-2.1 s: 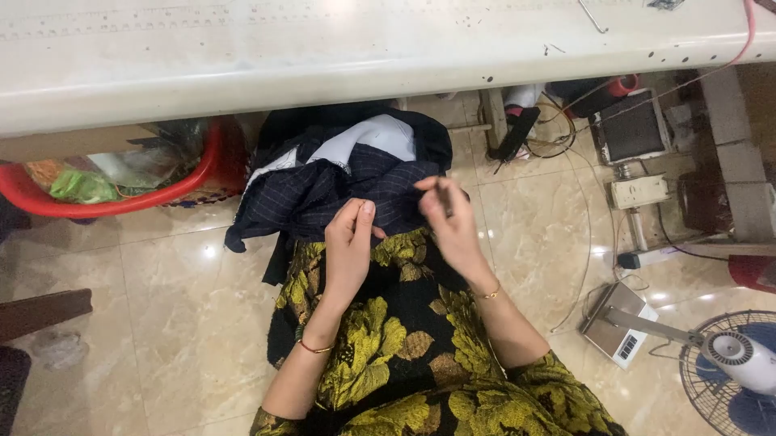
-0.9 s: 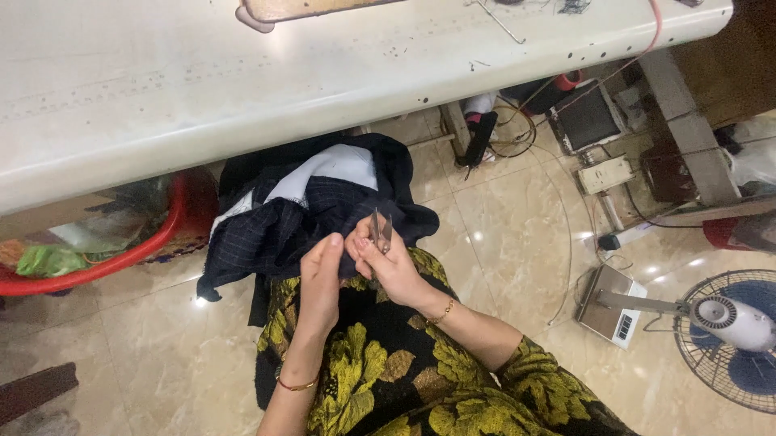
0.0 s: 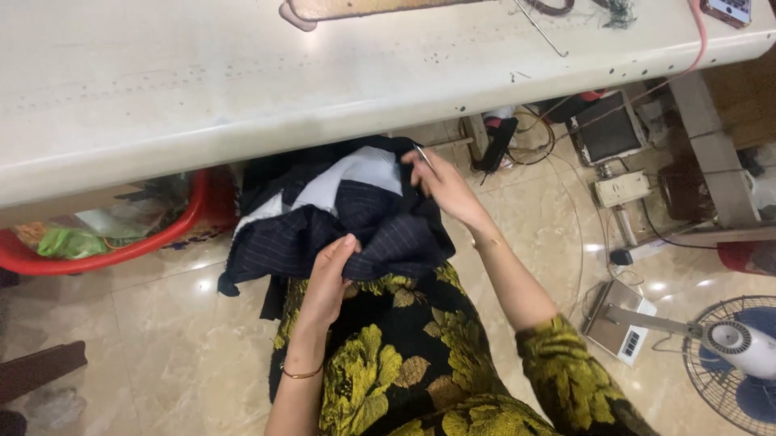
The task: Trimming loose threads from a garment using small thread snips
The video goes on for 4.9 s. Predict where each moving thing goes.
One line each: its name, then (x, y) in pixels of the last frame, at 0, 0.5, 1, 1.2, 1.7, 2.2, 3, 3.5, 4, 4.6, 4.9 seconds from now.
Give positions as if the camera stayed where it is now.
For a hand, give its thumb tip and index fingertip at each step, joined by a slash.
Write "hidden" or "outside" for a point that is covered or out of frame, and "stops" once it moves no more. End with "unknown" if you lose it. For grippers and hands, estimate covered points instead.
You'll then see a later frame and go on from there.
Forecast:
navy plaid garment with white lining: (339, 220) (330, 218) (331, 212) (333, 214) (343, 204) (353, 199) (338, 209) (326, 194) (319, 197) stops
small metal thread snips: (424, 160) hidden hidden hidden hidden (434, 256) (418, 250) (426, 157) (379, 234) (362, 236) (379, 231)
left hand: (352, 235)/(358, 261) (341, 226)/(351, 242) (333, 226)/(344, 240) (335, 228)/(346, 240) (382, 247)/(381, 246) (406, 239)/(408, 233) (372, 231)/(373, 221) (299, 209)/(313, 207) (325, 220)/(339, 208) (299, 211)/(350, 217) (302, 210)/(350, 203)
right hand: (419, 162)/(405, 158) (398, 90)/(395, 89) (405, 85)/(402, 83) (404, 93)/(401, 90) (422, 146)/(414, 143) (413, 246)/(412, 228) (411, 230)/(413, 229) (422, 166)/(428, 133) (376, 231)/(359, 220) (353, 227)/(353, 233) (365, 215)/(364, 218)

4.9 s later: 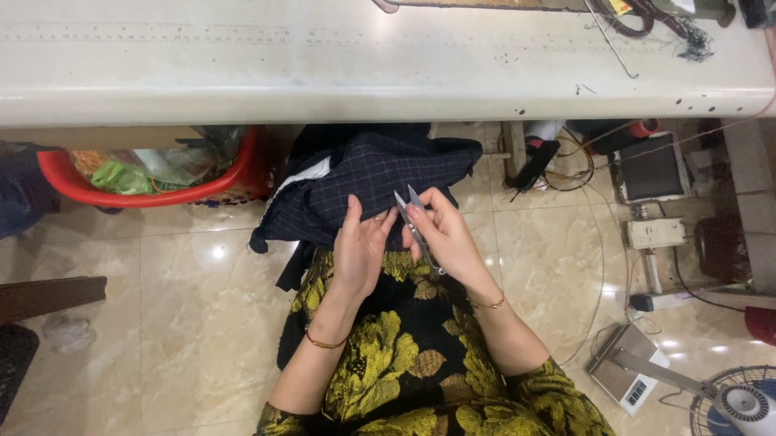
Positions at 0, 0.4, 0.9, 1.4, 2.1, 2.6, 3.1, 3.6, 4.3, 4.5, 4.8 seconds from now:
navy plaid garment with white lining: (364, 187) (364, 187) (363, 187) (362, 187) (362, 188) (370, 188) (375, 191) stops
small metal thread snips: (417, 228) (407, 234) (419, 230) (416, 237) (435, 214) (398, 216) (444, 204) (431, 204) (422, 209) stops
left hand: (351, 193)/(396, 195) (356, 195)/(398, 206) (358, 192)/(388, 219) (359, 196)/(397, 211) (373, 197)/(403, 196) (388, 197)/(413, 205) (385, 201)/(396, 214) (392, 230)/(388, 191) (385, 225)/(375, 205) (385, 224)/(377, 210) (386, 220)/(386, 219)
right hand: (407, 210)/(404, 213) (398, 219)/(396, 220) (412, 208)/(408, 214) (405, 217)/(407, 218) (409, 212)/(406, 201) (397, 207)/(395, 201) (426, 194)/(418, 195) (405, 207)/(407, 194) (400, 215)/(399, 204) (397, 215)/(397, 210) (402, 211)/(399, 216)

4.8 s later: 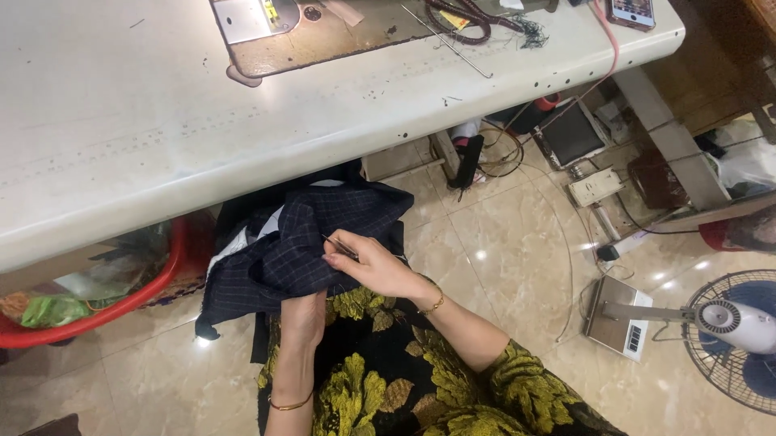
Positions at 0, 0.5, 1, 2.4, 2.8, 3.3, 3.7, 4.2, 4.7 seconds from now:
navy plaid garment with white lining: (303, 246) (302, 246) (302, 244) (289, 241) (287, 244) (287, 244) (300, 242) stops
small metal thread snips: (343, 248) (360, 228) (352, 239) (379, 214) (368, 229) (369, 225) (362, 243) (375, 224) (381, 205)
left hand: (323, 265)/(324, 264) (313, 254)/(326, 255) (337, 257)/(342, 252) (324, 251)/(334, 259) (322, 250)/(334, 256) (320, 251)/(329, 253) (354, 271)/(352, 268) (274, 273)/(298, 280) (281, 259)/(294, 273)
right hand: (329, 254)/(328, 260) (348, 227)/(346, 238) (333, 244)/(333, 245) (349, 215)/(348, 218) (336, 236)/(337, 234) (350, 225)/(348, 239) (332, 253)/(336, 251) (374, 216)/(362, 202) (362, 230)/(374, 184)

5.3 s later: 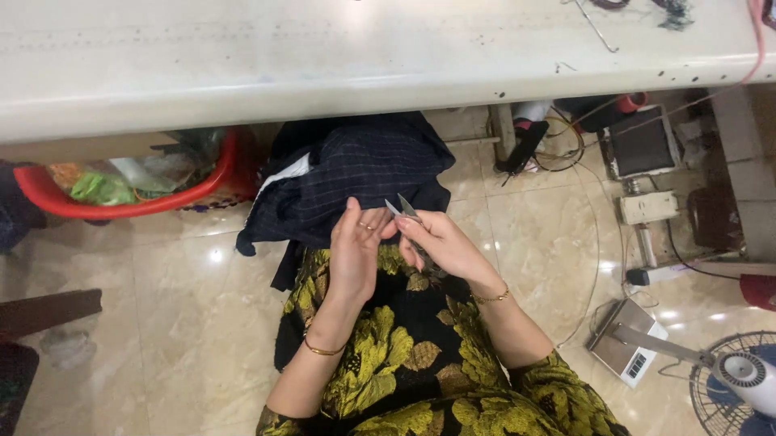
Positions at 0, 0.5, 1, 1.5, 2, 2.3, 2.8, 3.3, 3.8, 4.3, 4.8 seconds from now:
navy plaid garment with white lining: (349, 182) (347, 183) (348, 182) (347, 182) (348, 183) (364, 183) (368, 183) (368, 182) (361, 183) (354, 183) (353, 183)
small metal thread snips: (413, 233) (423, 223) (420, 208) (440, 192) (441, 205) (417, 209) (404, 218) (403, 225) (428, 202) (433, 203) (427, 210)
left hand: (353, 198)/(378, 200) (351, 198)/(375, 199) (370, 202)/(390, 209) (377, 206)/(401, 205) (371, 204)/(399, 194) (378, 203)/(407, 213) (387, 206)/(391, 230) (364, 202)/(345, 193) (342, 214)/(349, 224) (365, 203)/(383, 191) (364, 195)/(394, 225)
right hand: (399, 219)/(396, 242) (414, 201)/(398, 214) (390, 209)/(392, 197) (425, 187)/(416, 192) (414, 197)/(413, 174) (394, 204)/(396, 195) (392, 214)/(391, 206) (386, 214)/(388, 215) (404, 203)/(404, 206) (429, 184)/(426, 190) (421, 218)/(424, 215)

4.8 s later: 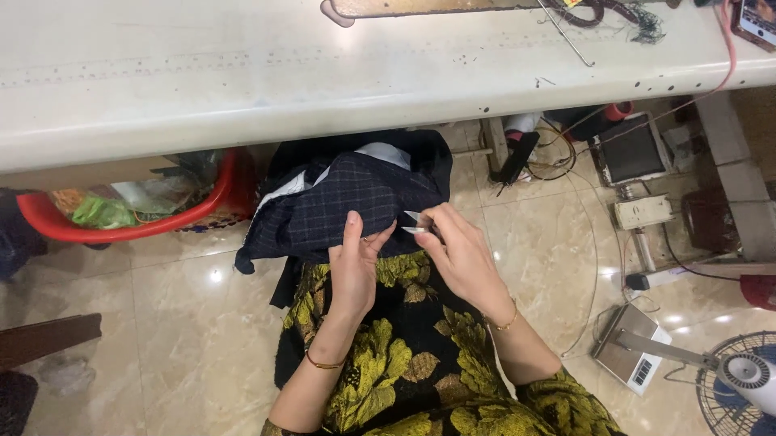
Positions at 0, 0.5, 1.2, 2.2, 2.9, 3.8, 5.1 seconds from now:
navy plaid garment with white lining: (348, 200) (348, 200) (357, 205) (364, 206) (350, 205) stops
small metal thread snips: (421, 224) (409, 224) (422, 234) (414, 243) (472, 181) (420, 234) (420, 236)
left hand: (359, 212)/(389, 240) (359, 209)/(363, 234) (404, 244)/(407, 241) (407, 242)/(404, 235) (384, 222)/(395, 221) stops
right hand: (415, 231)/(418, 228) (402, 238)/(414, 225) (400, 229)/(402, 209) (412, 235)/(404, 220) (454, 191)/(467, 158) (417, 239)/(410, 255) (420, 241)/(409, 248)

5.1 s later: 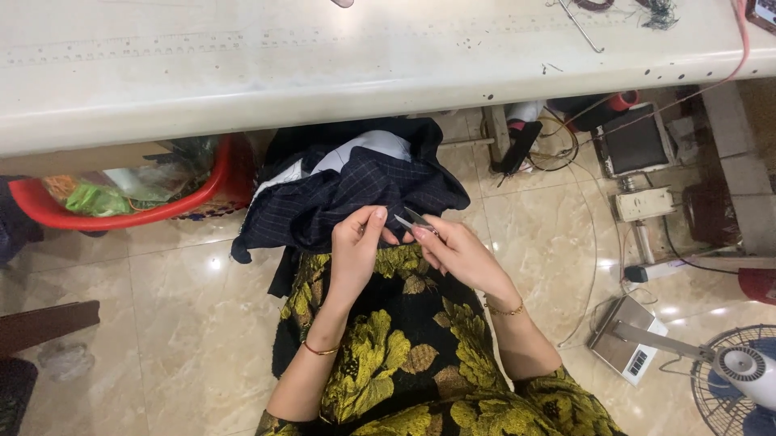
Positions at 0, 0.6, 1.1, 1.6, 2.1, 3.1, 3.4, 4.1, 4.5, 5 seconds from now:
navy plaid garment with white lining: (349, 190) (348, 190) (348, 189) (349, 191) (346, 189) (358, 193) (359, 193) (347, 195) (352, 194) (370, 198)
small metal thread snips: (417, 225) (414, 225) (420, 216) (423, 224) (441, 197) (456, 202) (421, 235) (479, 198) (434, 231) (420, 239)
left hand: (380, 210)/(396, 209) (381, 210)/(397, 214) (381, 211)/(397, 214) (386, 212)/(401, 219) (382, 210)/(398, 216) (383, 213)/(397, 225) (387, 215)/(401, 231) (383, 213)/(397, 231) (382, 211)/(398, 223) (397, 240)/(384, 235)
right hand: (417, 231)/(406, 238) (413, 233)/(402, 240) (425, 220)/(409, 228) (396, 224)/(397, 212) (431, 200)/(423, 205) (444, 201)/(434, 206) (400, 226)/(395, 226) (464, 192)/(455, 200) (400, 233)/(402, 212) (406, 222)/(398, 217)

